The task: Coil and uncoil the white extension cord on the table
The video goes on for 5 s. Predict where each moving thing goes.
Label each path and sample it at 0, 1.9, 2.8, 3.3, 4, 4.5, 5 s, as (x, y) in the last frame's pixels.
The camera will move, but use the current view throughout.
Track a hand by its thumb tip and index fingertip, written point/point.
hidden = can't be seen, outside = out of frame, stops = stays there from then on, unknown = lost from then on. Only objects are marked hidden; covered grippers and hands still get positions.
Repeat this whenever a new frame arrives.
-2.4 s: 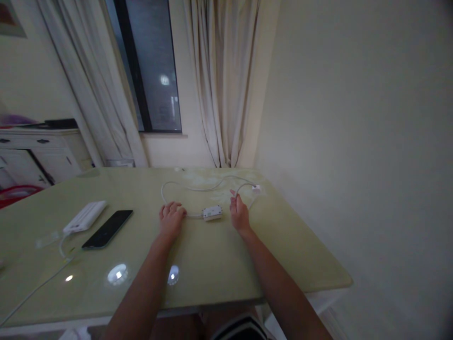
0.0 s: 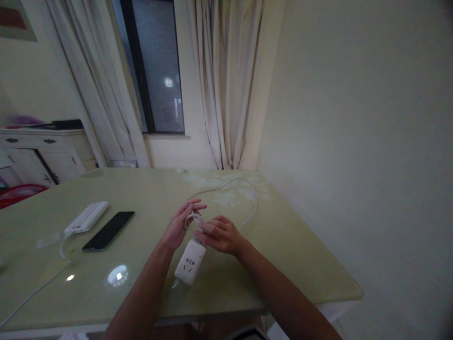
white extension cord with socket block and plug: (205, 228) (215, 189) (212, 206) (210, 206) (205, 211) (205, 222) (207, 223)
right hand: (204, 237)/(195, 237) (294, 142)/(292, 144) (229, 204)/(225, 207) (222, 209)/(220, 218) (223, 208)/(216, 201) (225, 206)/(220, 200) (225, 206)/(218, 204)

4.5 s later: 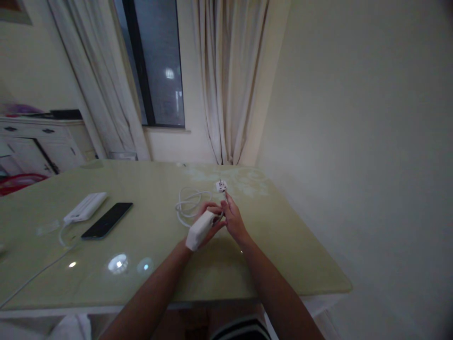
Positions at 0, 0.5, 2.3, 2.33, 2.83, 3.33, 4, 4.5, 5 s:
white extension cord with socket block and plug: (202, 214) (203, 216) (183, 210) (183, 209) (188, 197) (204, 207) (220, 216) (217, 220) (218, 224)
left hand: (224, 221)/(221, 213) (221, 223)/(231, 212) (162, 191)/(172, 204) (155, 188)/(164, 203) (106, 176)/(115, 190) (192, 185)/(194, 196) (221, 198)/(212, 209) (197, 195)/(198, 194) (199, 203)/(198, 196)
right hand: (222, 200)/(217, 194) (222, 200)/(215, 198) (221, 208)/(223, 213) (225, 208)/(227, 212) (265, 192)/(267, 196) (237, 187)/(235, 189) (222, 200)/(220, 200) (221, 197)/(221, 200) (232, 194)/(232, 195)

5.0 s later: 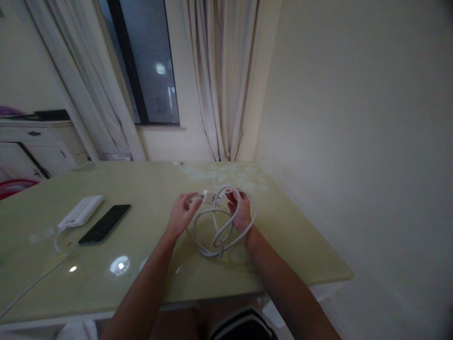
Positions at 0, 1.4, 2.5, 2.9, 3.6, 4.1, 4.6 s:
white extension cord with socket block and plug: (219, 221) (217, 221) (211, 223) (211, 226) (216, 227) (206, 219) (208, 212)
left hand: (199, 201)/(197, 194) (202, 210)/(206, 206) (201, 214)/(203, 204) (203, 214)/(200, 202) (202, 212)/(204, 213) (198, 210)/(201, 199) (191, 204)/(192, 201)
right hand: (232, 190)/(232, 191) (219, 198)/(222, 199) (215, 209)/(216, 200) (209, 218)/(207, 205) (219, 202)/(220, 212) (219, 205)/(222, 211) (220, 204)/(216, 201)

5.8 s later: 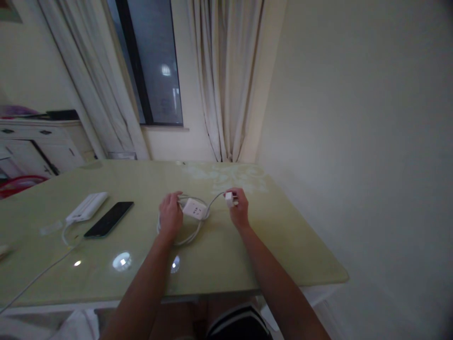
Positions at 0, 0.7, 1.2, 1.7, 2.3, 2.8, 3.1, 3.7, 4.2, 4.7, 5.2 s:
white extension cord with socket block and plug: (195, 211) (192, 209) (171, 197) (158, 193) (159, 193) (191, 193) (215, 209) (213, 212) (210, 213) (212, 213) (216, 212)
left hand: (176, 205)/(181, 194) (193, 223)/(195, 205) (182, 204)/(185, 194) (202, 205)/(203, 203) (168, 203)/(166, 203) (193, 206)/(197, 205) (218, 219)/(217, 224) (203, 211)/(199, 207) (196, 200)/(193, 193) (200, 200)/(200, 194) (200, 211)/(201, 203)
right hand: (229, 194)/(229, 193) (205, 211)/(197, 201) (209, 210)/(204, 205) (212, 209)/(207, 204) (216, 207)/(213, 204) (222, 202)/(221, 197) (228, 198)/(229, 194) (225, 200)/(226, 200) (222, 200)/(221, 203) (224, 197)/(225, 196) (237, 194)/(238, 199)

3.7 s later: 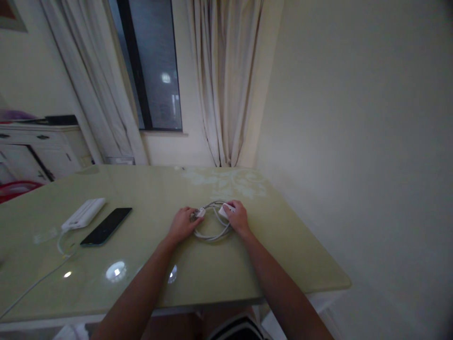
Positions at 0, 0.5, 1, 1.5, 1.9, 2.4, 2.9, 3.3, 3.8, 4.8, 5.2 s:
left hand: (202, 217)/(198, 213) (196, 206)/(192, 199) (200, 206)/(199, 199) (199, 217)/(201, 209) (202, 211)/(202, 208) (202, 211)/(199, 210) (200, 211)/(197, 211) (201, 209)/(195, 211) (193, 204)/(188, 206) (188, 202)/(185, 204) (188, 202)/(185, 204)
right hand: (225, 205)/(225, 205) (222, 206)/(221, 209) (224, 202)/(224, 202) (237, 199)/(238, 204) (240, 195)/(238, 202) (242, 195)/(238, 202) (248, 195)/(236, 201) (232, 197)/(225, 203) (226, 200)/(224, 202) (217, 210)/(220, 200) (217, 210)/(220, 200)

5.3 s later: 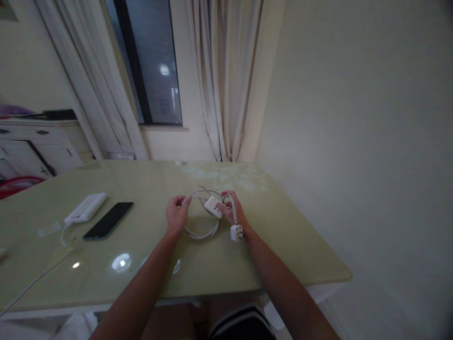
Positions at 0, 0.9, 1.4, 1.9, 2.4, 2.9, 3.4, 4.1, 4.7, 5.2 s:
white extension cord with socket block and plug: (212, 210) (211, 207) (207, 208) (211, 212) (211, 213) (211, 212) (214, 210) (218, 217) (220, 219) (220, 209)
left hand: (189, 196)/(186, 199) (186, 195)/(183, 198) (189, 197)/(188, 199) (203, 205)/(204, 203) (195, 201)/(199, 196) (173, 194)/(177, 203) (177, 193)/(178, 198) (207, 212)/(207, 213) (213, 222)/(207, 218) (204, 208)/(195, 210)
right hand: (218, 204)/(221, 194) (217, 202)/(224, 194) (211, 207)/(221, 190) (206, 212)/(216, 195) (210, 208)/(216, 200) (229, 193)/(230, 196) (235, 190)/(235, 193) (223, 195)/(225, 196) (228, 194)/(226, 194) (237, 193)/(236, 193)

